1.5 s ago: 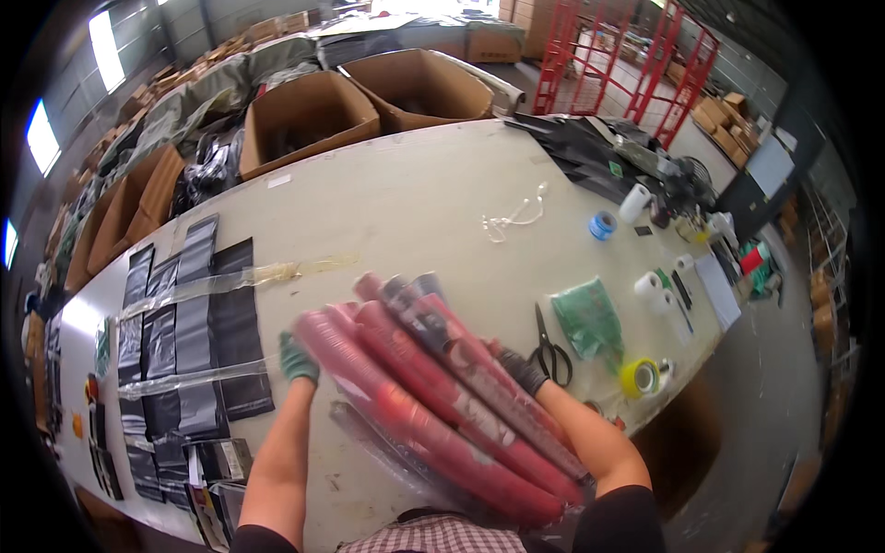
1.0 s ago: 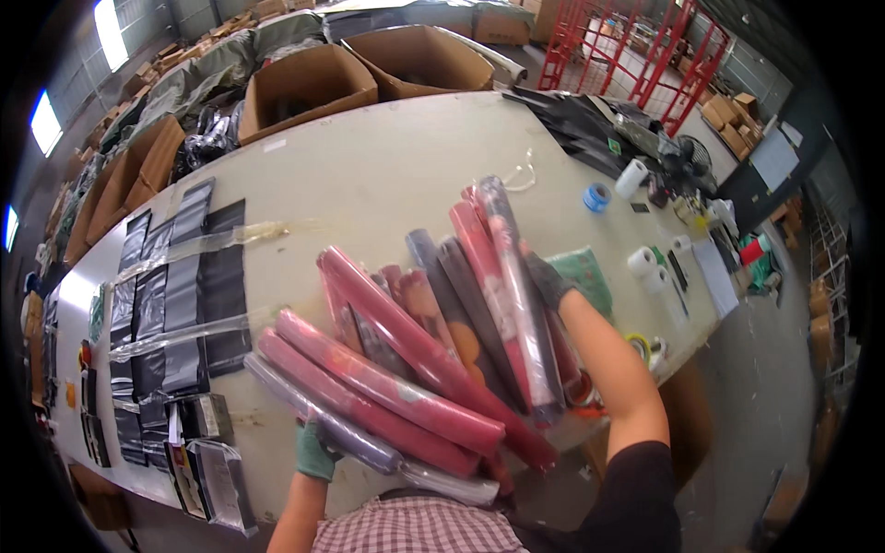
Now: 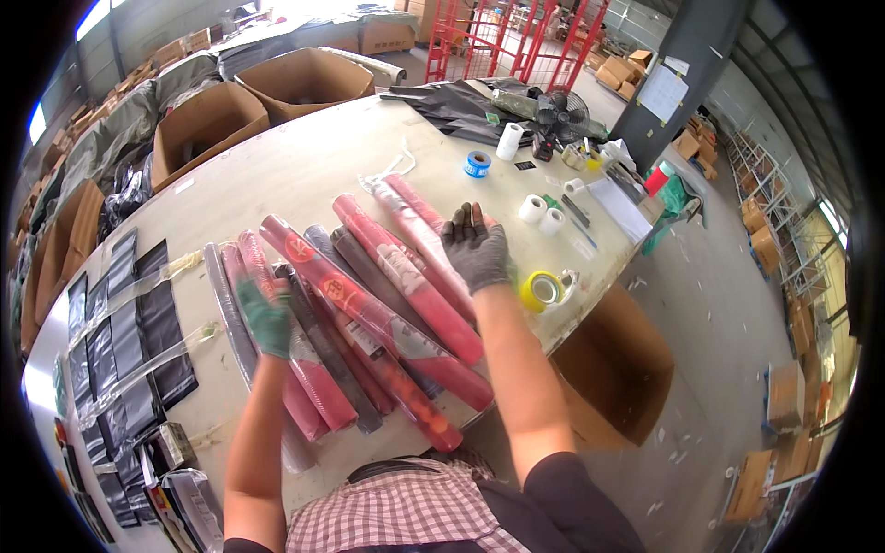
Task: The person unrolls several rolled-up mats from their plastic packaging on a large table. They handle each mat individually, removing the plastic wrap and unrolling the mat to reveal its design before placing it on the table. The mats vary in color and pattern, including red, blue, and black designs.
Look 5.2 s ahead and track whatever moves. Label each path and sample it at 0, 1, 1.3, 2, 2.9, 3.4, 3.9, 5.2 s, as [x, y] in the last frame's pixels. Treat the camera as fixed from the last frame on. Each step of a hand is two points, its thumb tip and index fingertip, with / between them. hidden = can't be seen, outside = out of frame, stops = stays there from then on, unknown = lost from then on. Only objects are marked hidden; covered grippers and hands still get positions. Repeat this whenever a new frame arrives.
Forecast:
dark navy Santa-print mat: [230, 311] [166, 355] [178, 342] [227, 349] [223, 352] [222, 345] [221, 340] [248, 340]
red rolled mat with dark patterned ends: [422, 238] [464, 240] [464, 240] hidden [400, 265] [335, 301] stops
plain red rolled mat: [283, 373] [270, 344] stops
red rolled mat with orange and grey print: [297, 346] [295, 322] stops
red rolled mat with orange pattern: [429, 214] [482, 227] [482, 227] [438, 221] [367, 233] stops
pink-red rolled mat with label: [407, 276] [407, 276] [407, 276] [407, 276] [407, 276] [407, 276] [407, 276] [399, 242]
slim pink-red rolled mat: hidden [453, 250] [453, 250] [453, 250] [453, 250] [453, 250] [453, 232] [438, 205]
blue-grey rolled mat: [329, 253] [329, 253] [329, 253] [329, 253] hidden hidden hidden [438, 266]
yellow tape roll: [541, 290] [540, 296] [580, 278] [575, 270] stops
clear bag with green contents: [469, 236] [469, 236] [469, 236] [469, 236] [469, 236] [486, 233] [498, 227] [501, 218]
left hand: [280, 287]/[251, 267] [181, 389]/[159, 390] [195, 391]/[168, 391] [249, 408]/[231, 387] [240, 384]/[217, 383] [231, 380]/[214, 378] [231, 382]/[210, 383] [442, 290]/[436, 273]
right hand: [487, 215]/[477, 205] [540, 323]/[541, 304] [575, 300]/[577, 278] [475, 269]/[462, 236] [440, 249]/[424, 250] [459, 267]/[454, 247] [456, 283]/[457, 290] [469, 236]/[476, 232]

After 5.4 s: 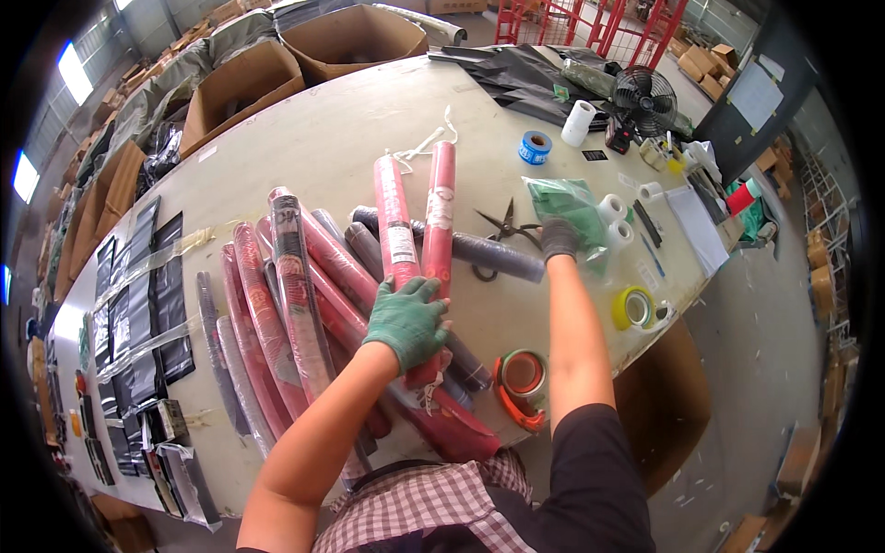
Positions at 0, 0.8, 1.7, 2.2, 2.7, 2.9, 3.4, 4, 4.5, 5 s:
dark navy Santa-print mat: [219, 354] [219, 354] [219, 341] [267, 256] [215, 439] [185, 483] [200, 429] [147, 482] [136, 517] [135, 528]
white rolled mat: [243, 387] [243, 387] [243, 387] [293, 329] [208, 384] stops
plain red rolled mat: [250, 343] [250, 343] [250, 343] [312, 283] [244, 325] stops
red rolled mat with orange and grey print: [267, 322] [267, 322] [267, 322] [343, 271] [312, 285] stops
pink-red rolled mat with label: [401, 256] [420, 248] [489, 194] [507, 187] [508, 211] stops
slim pink-red rolled mat: [440, 225] [456, 228] [517, 194] [526, 182] [525, 200] stops
blue-grey rolled mat: [463, 247] [463, 247] [463, 247] [506, 232] [497, 241] stops
dark grey rolled mat: [364, 249] [364, 249] [364, 249] [478, 265] [493, 280] stops
charcoal rolled mat: [324, 360] [324, 360] [324, 360] [378, 250] [345, 254] stops
orange tape dispenser: [520, 386] [517, 392] [584, 330] stops
left hand: [446, 325]/[445, 299] [467, 318]/[463, 284] [245, 385]/[224, 366] [291, 298]/[259, 278] [193, 411]/[213, 366] [134, 474]/[117, 436] [190, 519]/[163, 499] [185, 470]/[125, 439] [185, 530]/[152, 505] [184, 545]/[157, 523]
right hand: [538, 227]/[546, 228] [521, 358]/[514, 344] [531, 278]/[524, 246] [554, 256]/[546, 235] [252, 430]/[194, 393] [217, 478]/[173, 445] [157, 301]/[166, 313] [249, 459]/[254, 451] [184, 521]/[146, 474] [178, 534]/[148, 485]

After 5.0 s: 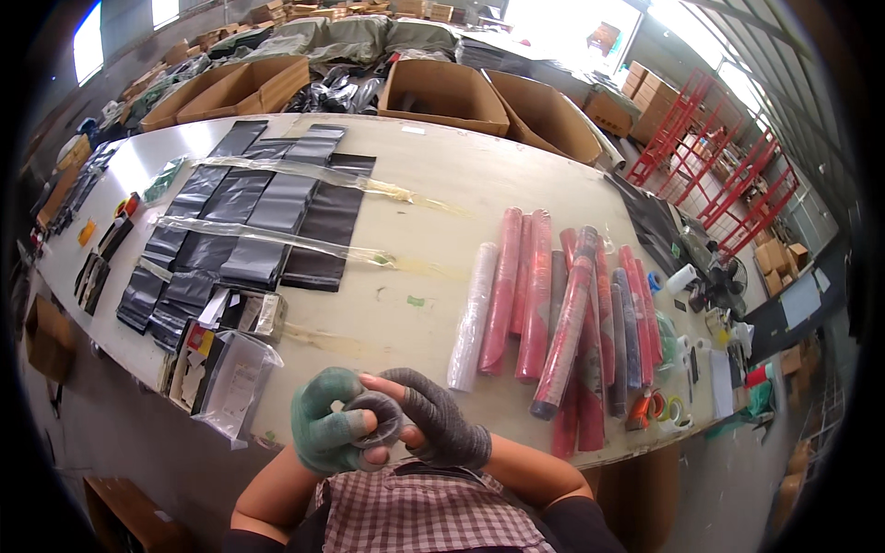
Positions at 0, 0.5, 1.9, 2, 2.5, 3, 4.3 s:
dark navy Santa-print mat: [373, 420] [366, 411] [402, 467] [399, 463] [409, 489] [447, 465] [404, 373]
clear plastic sleeve: hidden hidden hidden hidden [408, 482] [447, 461] [364, 448]
left hand: [393, 460]/[377, 423] [394, 447]/[354, 408] [385, 496]/[386, 490] [379, 501]/[390, 493] [359, 550]/[379, 542] [412, 483]/[389, 472] [344, 476]/[338, 471]
right hand: [400, 443]/[369, 372] [391, 460]/[383, 413] [428, 495]/[413, 475] [433, 494]/[415, 471] outside/[466, 530] [490, 469]/[502, 444] [433, 256]/[431, 260]

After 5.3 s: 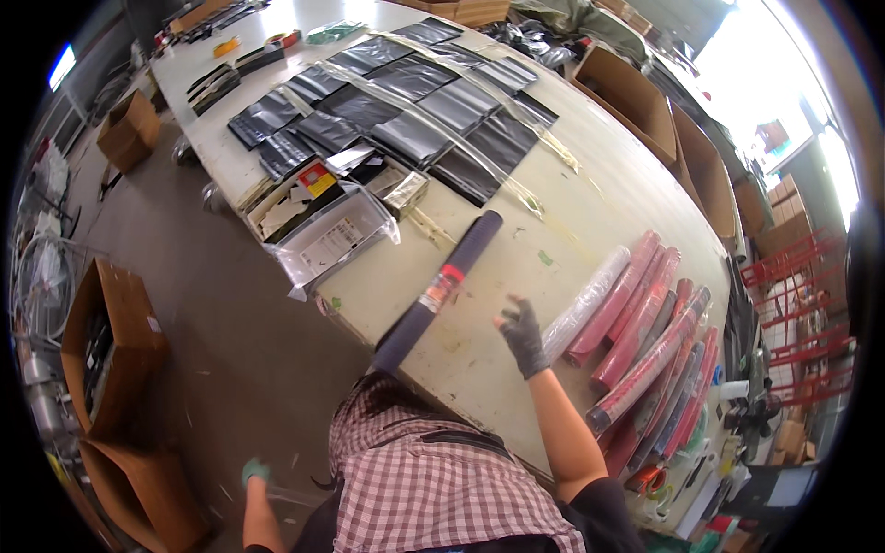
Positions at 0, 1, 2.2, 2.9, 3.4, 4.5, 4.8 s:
dark navy Santa-print mat: [440, 290] [485, 323] [457, 314] [457, 313] [470, 325] [467, 278] [470, 291]
left hand: [260, 467]/[253, 461] [456, 339]/[458, 307] [443, 332]/[442, 302] [445, 331]/[442, 300] [459, 328]/[456, 297] [470, 305]/[482, 259] [477, 329]/[481, 270]
right hand: [492, 321]/[509, 297] [501, 337]/[506, 315] [469, 316]/[470, 306] [474, 309]/[468, 301] [477, 276]/[474, 276] [488, 505]/[481, 507] [500, 479]/[496, 481]

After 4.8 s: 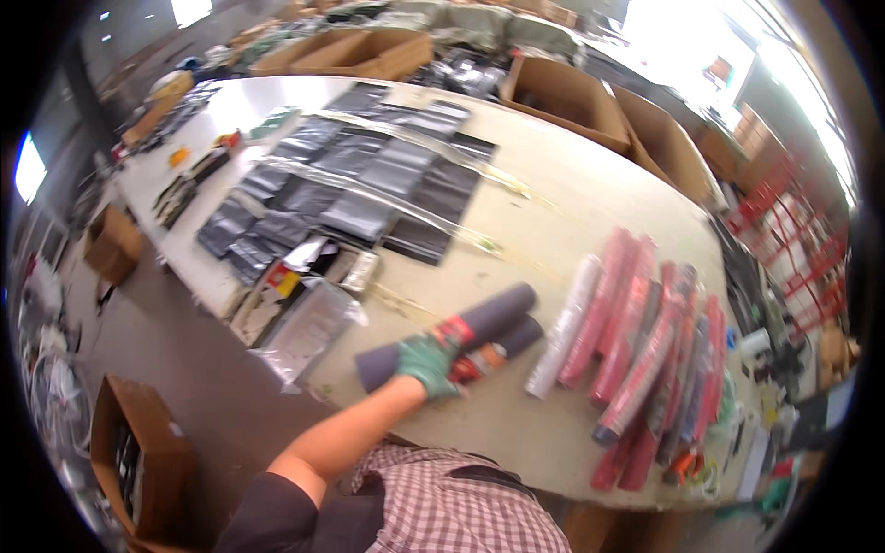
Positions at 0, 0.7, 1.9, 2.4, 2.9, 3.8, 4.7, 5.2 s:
dark navy Santa-print mat: [451, 346] [286, 135] [249, 209] stops
white rolled mat: [564, 325] [564, 325] [564, 321] [560, 324] [548, 322] [492, 370] [464, 455] [479, 464]
left hand: [461, 383]/[451, 327] [251, 189]/[231, 135] unknown
right hand: [528, 510]/[526, 512] [516, 476]/[511, 461] [541, 366]/[527, 353] [548, 377]/[533, 365] [526, 381]/[514, 369] [472, 410]/[500, 360] [509, 472]/[479, 443] [501, 477]/[500, 454]

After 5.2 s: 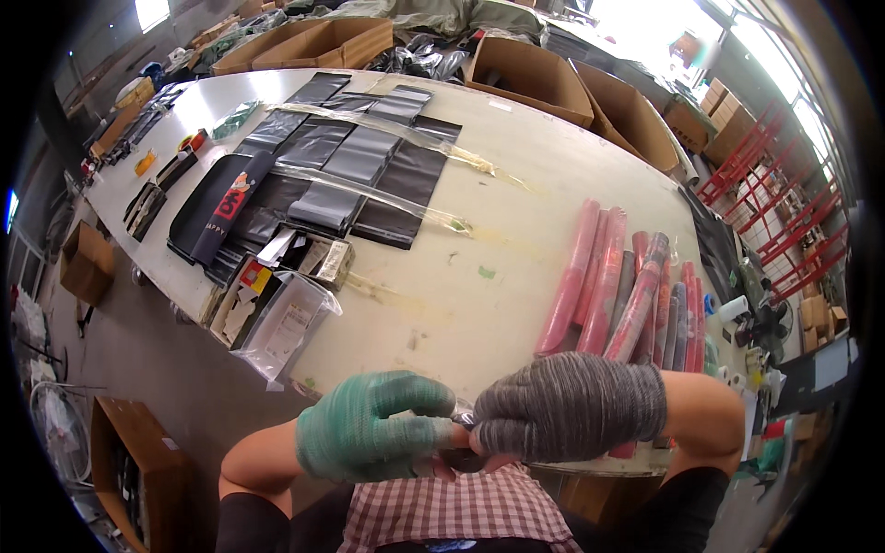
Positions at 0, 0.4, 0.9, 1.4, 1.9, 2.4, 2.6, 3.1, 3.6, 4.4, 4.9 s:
white rolled mat: [463, 435] [460, 427] [465, 391] [505, 349] [488, 331] [433, 356] [426, 365] [427, 355] [429, 358] [434, 358] [446, 322]
clear plastic wrap piece: hidden hidden [464, 436] [455, 377] [251, 493] hidden hidden hidden hidden hidden hidden
left hand: [447, 461]/[468, 434] [449, 478]/[433, 445] [442, 414]/[441, 412] [430, 405]/[422, 408] [241, 514]/[234, 510] [386, 406]/[382, 382] [422, 387]/[406, 361] [425, 366]/[418, 361] [426, 363]/[416, 354] [419, 354]/[411, 349] [356, 262]/[358, 247]
right hand: [490, 450]/[486, 427] [498, 460]/[482, 435] [505, 459]/[508, 418] [562, 302]/[570, 294] [574, 270]/[565, 274] [499, 310]/[494, 311] [499, 326]/[506, 311] [466, 352]/[457, 335] [471, 358]/[458, 339] [475, 365]/[464, 346] [490, 371]/[503, 342]

